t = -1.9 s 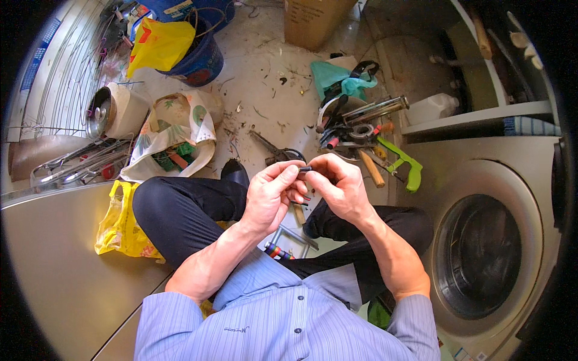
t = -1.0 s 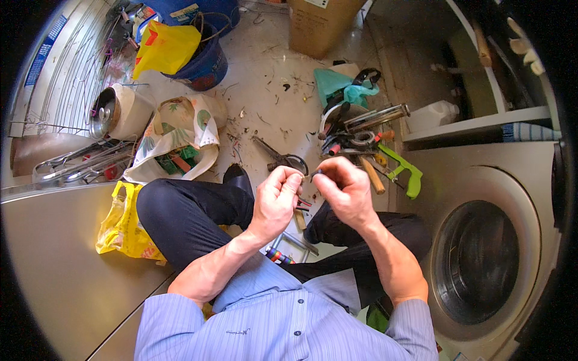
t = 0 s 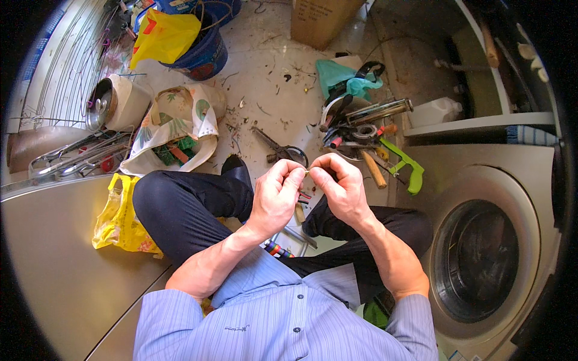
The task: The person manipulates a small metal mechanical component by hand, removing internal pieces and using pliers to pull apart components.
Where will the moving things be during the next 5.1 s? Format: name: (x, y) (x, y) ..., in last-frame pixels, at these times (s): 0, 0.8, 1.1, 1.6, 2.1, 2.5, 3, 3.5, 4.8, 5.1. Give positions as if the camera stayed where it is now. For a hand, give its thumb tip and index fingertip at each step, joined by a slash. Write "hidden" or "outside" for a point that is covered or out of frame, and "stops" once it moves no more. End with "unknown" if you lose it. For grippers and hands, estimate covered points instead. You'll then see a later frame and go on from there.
small brass and steel component: (307, 171) (342, 170) (354, 173) (352, 149) (351, 152) (358, 147) (344, 143) (327, 160) (295, 159) (294, 163)
left hand: (301, 170)/(303, 174) (281, 94)/(275, 98) (267, 60)/(266, 60) (273, 50)/(273, 48) (271, 54)/(269, 55) (306, 70)/(308, 76) (313, 133)/(321, 148) (312, 153)/(316, 162) (290, 168)/(290, 163) (290, 171)/(290, 166)
right hand: (315, 170)/(314, 169) (345, 163)/(341, 167) (359, 164)/(355, 173) (355, 143)/(353, 150) (353, 147)/(352, 152) (362, 143)/(359, 147) (354, 142)/(350, 145) (337, 161)/(338, 161) (303, 156)/(299, 159) (302, 159)/(296, 164)

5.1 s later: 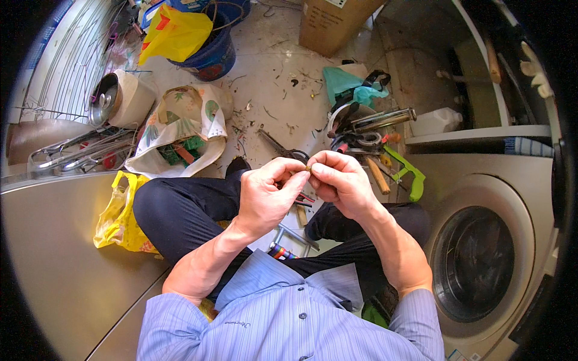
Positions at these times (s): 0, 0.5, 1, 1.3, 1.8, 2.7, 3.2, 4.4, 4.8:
small brass and steel component: (309, 168) (310, 165) (307, 166) (308, 170) (311, 168) (321, 164) hidden hidden hidden
left hand: (304, 176)/(304, 171) (307, 174)/(308, 165) (301, 166)/(305, 164) (297, 167)/(302, 165) (304, 170)/(311, 164) (316, 163)/(318, 164) (357, 155)/(356, 157) stops
right hand: (317, 165)/(310, 169) (315, 168)/(310, 171) (312, 168)/(306, 173) (316, 170)/(306, 174) (319, 167)/(312, 171) (327, 179)/(326, 173) (329, 192)/(333, 184) (330, 200)/(335, 192) (328, 204)/(331, 191)

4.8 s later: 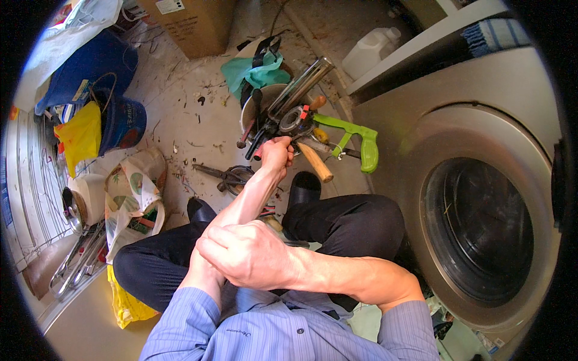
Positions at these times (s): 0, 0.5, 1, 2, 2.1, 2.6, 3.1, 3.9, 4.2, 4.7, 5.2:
left hand: (290, 137)/(290, 141) (290, 131)/(288, 135) (262, 157)/(265, 157) (215, 231)/(219, 220) (215, 231)/(220, 220) (215, 233)/(220, 219) (217, 234)/(216, 221) (212, 228)/(214, 224) (209, 228)/(215, 224) (215, 235)/(220, 222) (217, 232)/(223, 219)
right hand: (217, 259)/(211, 247) (218, 258)/(213, 247) (249, 183)/(246, 176) (220, 231)/(222, 237) (221, 231)/(222, 238) (222, 229)/(223, 233) (225, 229)/(224, 227) (222, 229)/(219, 228) (224, 230)/(223, 231) stops

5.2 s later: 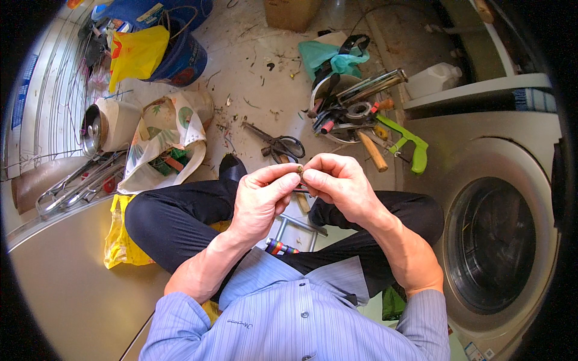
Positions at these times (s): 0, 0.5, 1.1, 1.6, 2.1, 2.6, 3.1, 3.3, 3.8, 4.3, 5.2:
small brass and steel component: (300, 169) (298, 171) hidden hidden hidden hidden hidden hidden hidden (297, 161) (295, 157)
small black cylindrical sleeve: hidden hidden hidden hidden hidden hidden (318, 158) (327, 144) (313, 137) (322, 134) (311, 144)
left hand: (295, 177)/(300, 168) (293, 166)/(298, 165) (340, 133)/(330, 125) (345, 129)/(345, 131) (345, 128)/(346, 131) (347, 129)/(347, 131) (331, 162)/(334, 161) (314, 162)/(317, 161) (298, 168)/(308, 160) (297, 164)/(309, 150) (288, 165)/(298, 148)
right hand: (307, 176)/(302, 180) (303, 179)/(302, 190) (302, 174)/(296, 174) (304, 178)/(301, 174) (302, 179)/(302, 175) (301, 179)/(302, 176) (317, 169)/(303, 139) (330, 161)/(312, 125) (308, 148)/(300, 124) (321, 140)/(312, 119) (311, 149)/(301, 132)

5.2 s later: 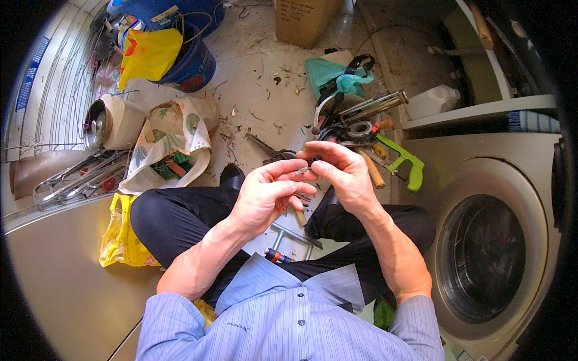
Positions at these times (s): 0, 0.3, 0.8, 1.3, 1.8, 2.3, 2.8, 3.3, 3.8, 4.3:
small brass and steel component: (302, 171) (298, 170) (295, 167) (302, 207) hidden hidden hidden hidden hidden hidden
small black cylindrical sleeve: (317, 160) (315, 160) (319, 162) (311, 180) hidden hidden hidden hidden hidden hidden
left hand: (295, 178)/(305, 162) (291, 171)/(302, 162) (285, 166)/(297, 161) (296, 205)/(300, 202) (291, 213)/(300, 208) (259, 198)/(268, 189) (261, 151)/(265, 151) (257, 176)/(258, 175) (283, 142)/(281, 142) (312, 152)/(314, 150)
right hand: (317, 164)/(308, 148) (317, 166)/(308, 155) (321, 166)/(306, 152) (309, 184)/(303, 181) (297, 213)/(292, 203) (357, 184)/(347, 170) (335, 126)/(331, 118) (359, 122)/(358, 115) (365, 133)/(363, 123) (362, 138)/(360, 127)

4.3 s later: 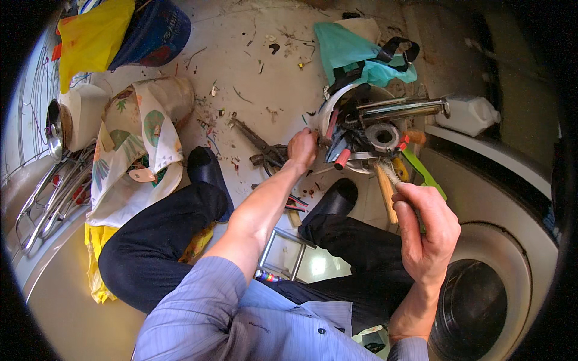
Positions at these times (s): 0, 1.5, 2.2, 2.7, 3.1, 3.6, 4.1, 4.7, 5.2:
small brass and steel component: hidden (303, 244) (295, 237) (307, 229) (293, 233) (296, 228) (299, 240) (286, 236) (296, 247)
left hand: (314, 143)/(316, 139) (293, 251)/(290, 241) (283, 244)/(285, 228) (282, 242)/(289, 235) (274, 231)/(285, 229) (278, 235)/(291, 222) (299, 244)/(299, 230) (284, 254)/(291, 232) (286, 249)/(294, 246)
right hand: (402, 203)/(405, 190) (315, 245)/(309, 238) (295, 248)/(288, 231) (328, 227)/(308, 216) (314, 231)/(304, 219) (317, 223)/(311, 220) (318, 247)/(322, 248) (327, 229)/(323, 221) (327, 232)/(325, 226)

